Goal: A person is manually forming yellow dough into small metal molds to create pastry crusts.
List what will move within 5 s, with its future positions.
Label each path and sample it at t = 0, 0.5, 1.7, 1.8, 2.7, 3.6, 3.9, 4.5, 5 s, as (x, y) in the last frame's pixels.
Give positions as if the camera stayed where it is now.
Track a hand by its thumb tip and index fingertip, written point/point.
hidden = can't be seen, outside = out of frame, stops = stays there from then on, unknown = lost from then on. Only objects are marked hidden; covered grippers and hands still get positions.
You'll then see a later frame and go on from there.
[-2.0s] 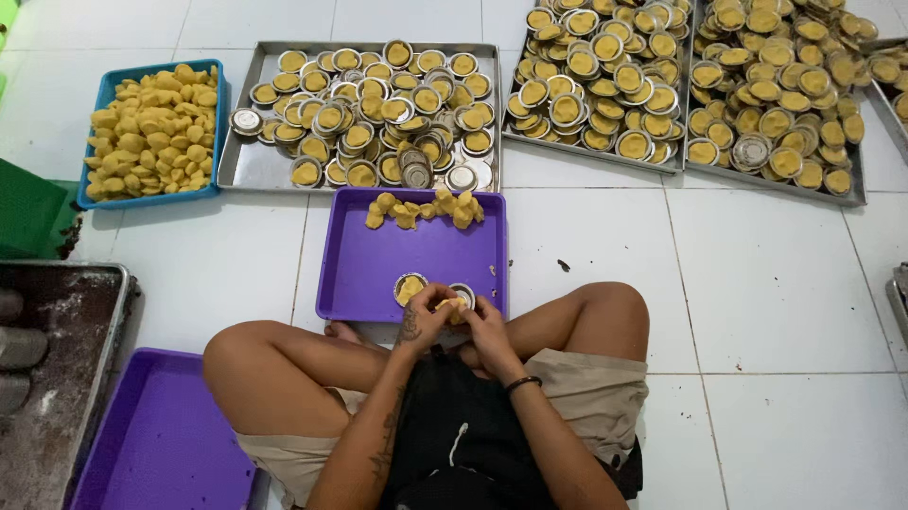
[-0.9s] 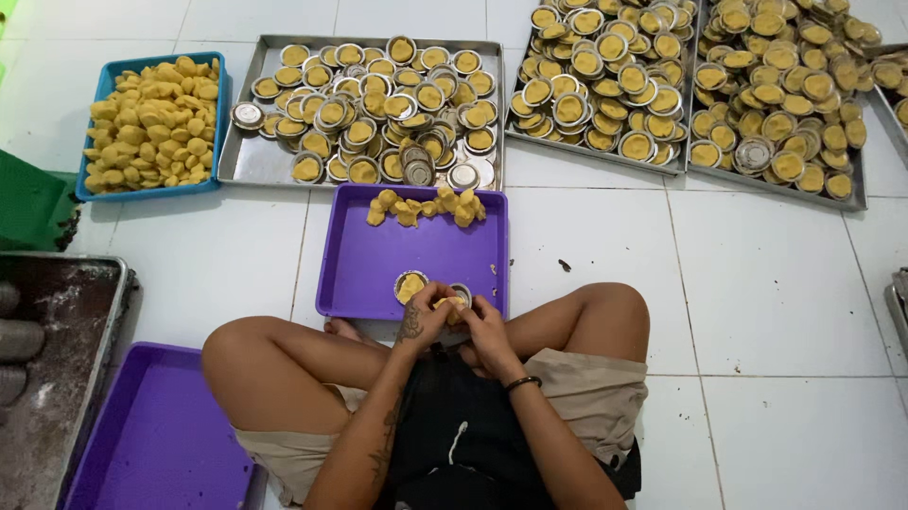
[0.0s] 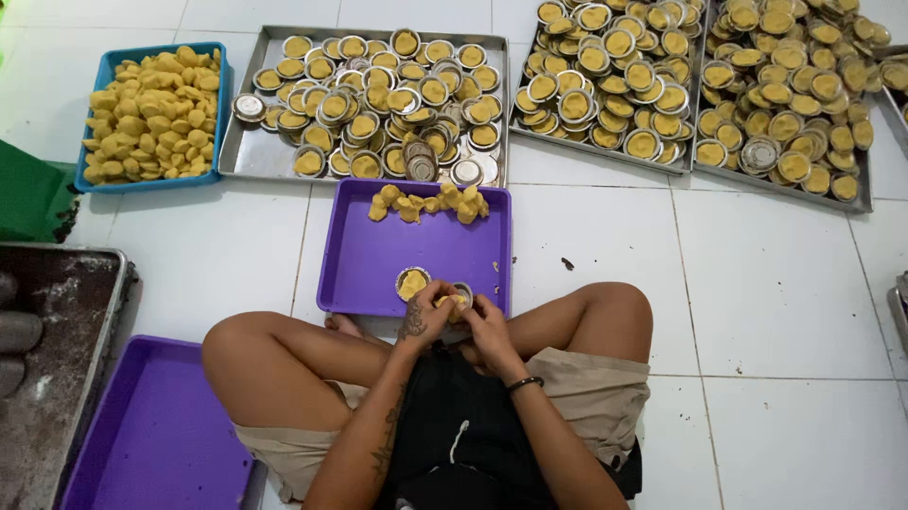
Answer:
small round metal mold: (461, 295) (460, 294) (452, 290) (454, 290) (470, 294) (482, 294) (482, 298) (476, 301) (464, 297)
yellow dough piece: (454, 303) (453, 302) (450, 301) (451, 301) (462, 298) (468, 301) (475, 305) (478, 301) (467, 296)
left hand: (454, 298)/(456, 294) (453, 298)/(456, 295) (451, 292)/(453, 289) (452, 290)/(455, 284) (464, 294)/(465, 281) (468, 305)/(464, 288) (473, 317)/(471, 310) (460, 296)/(460, 285) (463, 291)/(463, 301)
right hand: (457, 304)/(458, 308) (455, 306)/(454, 306) (462, 295)/(457, 297) (462, 292)/(457, 296) (477, 285)/(470, 293) (477, 285)/(477, 291) (477, 288)/(478, 296) (473, 283)/(474, 300) (460, 296)/(458, 306)

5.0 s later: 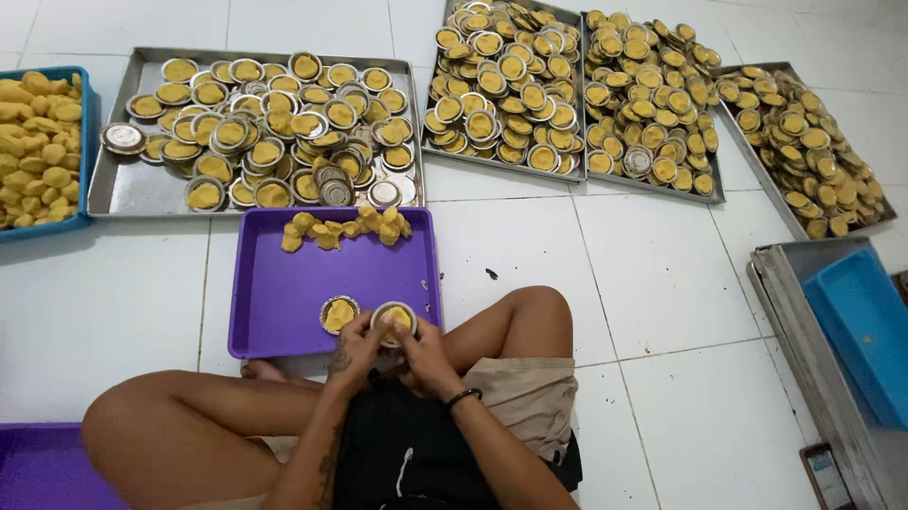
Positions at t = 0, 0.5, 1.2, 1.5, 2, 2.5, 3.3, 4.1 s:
small round metal mold: (393, 323) (395, 323) (386, 327) (375, 320) (297, 213) (232, 194) stops
yellow dough piece: (396, 322) (395, 322) (387, 325) (377, 318) (304, 256) (232, 194) stops
yellow dough piece: hidden hidden hidden hidden hidden (303, 223) (331, 282) (374, 308)
left hand: (391, 317)/(392, 326) (396, 320)/(394, 326) (389, 319)/(390, 316) (372, 317)/(375, 318) (302, 237)/(322, 242) (318, 259)/(319, 220) (342, 285)/(323, 269) (370, 309)/(363, 301)
right hand: (389, 322)/(388, 333) (395, 316)/(389, 323) (393, 317)/(384, 330) (400, 314)/(390, 324) (403, 312)/(388, 315) (396, 317)/(382, 320) (388, 318)/(379, 320) (395, 317)/(387, 312)

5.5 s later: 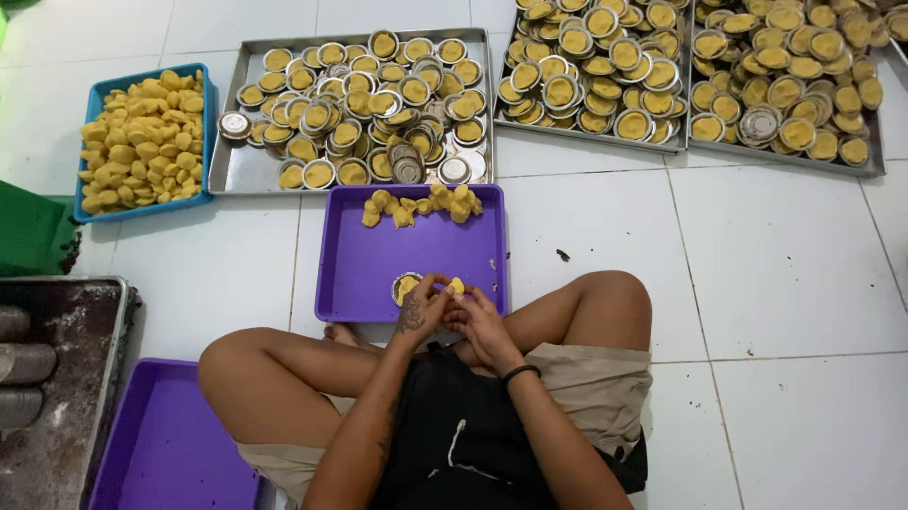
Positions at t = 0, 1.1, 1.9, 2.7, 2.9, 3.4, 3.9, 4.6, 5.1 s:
left hand: (452, 290)/(453, 284) (450, 284)/(449, 281) (467, 283)/(469, 272) (447, 274)/(447, 273) (452, 277)/(452, 277) (459, 285)/(460, 281) (461, 285)/(462, 280) (464, 287)/(461, 288) (464, 286)/(461, 289)
right hand: (457, 296)/(455, 287) (457, 293)/(455, 284) (474, 280)/(455, 279) (459, 291)/(456, 283) stops

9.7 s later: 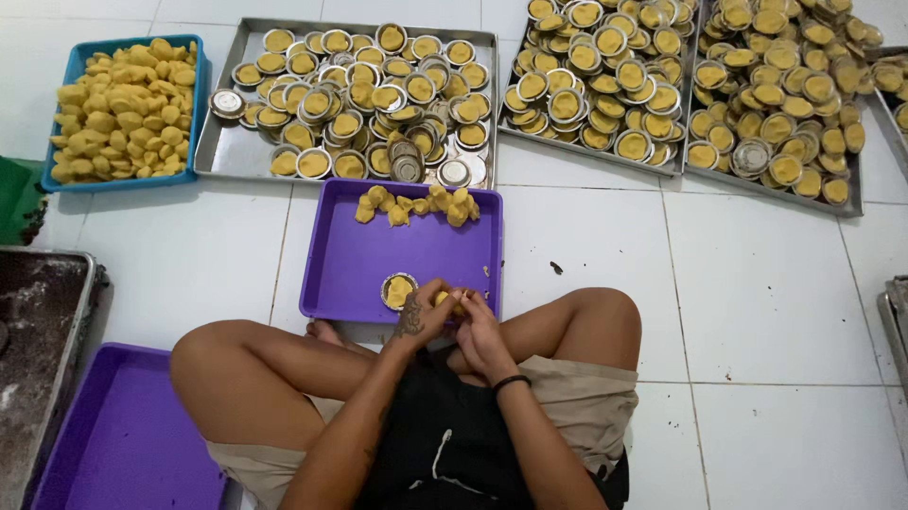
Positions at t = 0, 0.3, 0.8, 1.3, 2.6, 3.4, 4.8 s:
yellow dough piece: (443, 299) (443, 299) (440, 287) (441, 286) (447, 315) (437, 330) (453, 347)
left hand: (460, 294)/(455, 298) (462, 294)/(456, 298) (449, 282)/(449, 280) (453, 286)/(450, 278) (444, 314)/(443, 310) (445, 333)/(441, 317) (446, 352)/(446, 344)
right hand: (462, 298)/(456, 290) (462, 299)/(456, 291) (460, 293)/(451, 289) (458, 291)/(449, 289) (460, 307)/(453, 297) (435, 339)/(439, 312) (461, 326)/(463, 322)

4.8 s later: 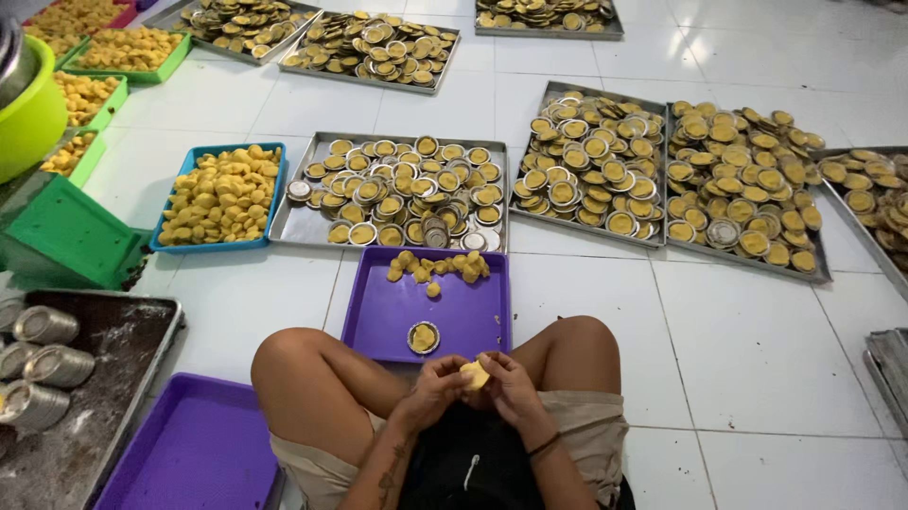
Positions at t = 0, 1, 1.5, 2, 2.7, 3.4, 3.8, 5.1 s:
yellow dough piece: (475, 374) (478, 398) (421, 249) hidden hidden hidden hidden hidden
small yellow dough scrap: hidden (471, 362) (467, 369) (453, 380) (465, 346) hidden hidden (457, 335)
left hand: (470, 375)/(470, 370) (483, 405)/(485, 391) (416, 299)/(410, 280) (424, 342)/(427, 341) (449, 375)/(443, 368) (450, 373)/(447, 369) (444, 375)/(446, 374) (445, 343)/(433, 320)
right hand: (482, 358)/(483, 355) (472, 356)/(469, 352) (472, 358)/(468, 355) (451, 374)/(448, 373) (454, 318)/(461, 325) (414, 249)/(413, 239) (414, 253)/(419, 247) (446, 319)/(441, 313)

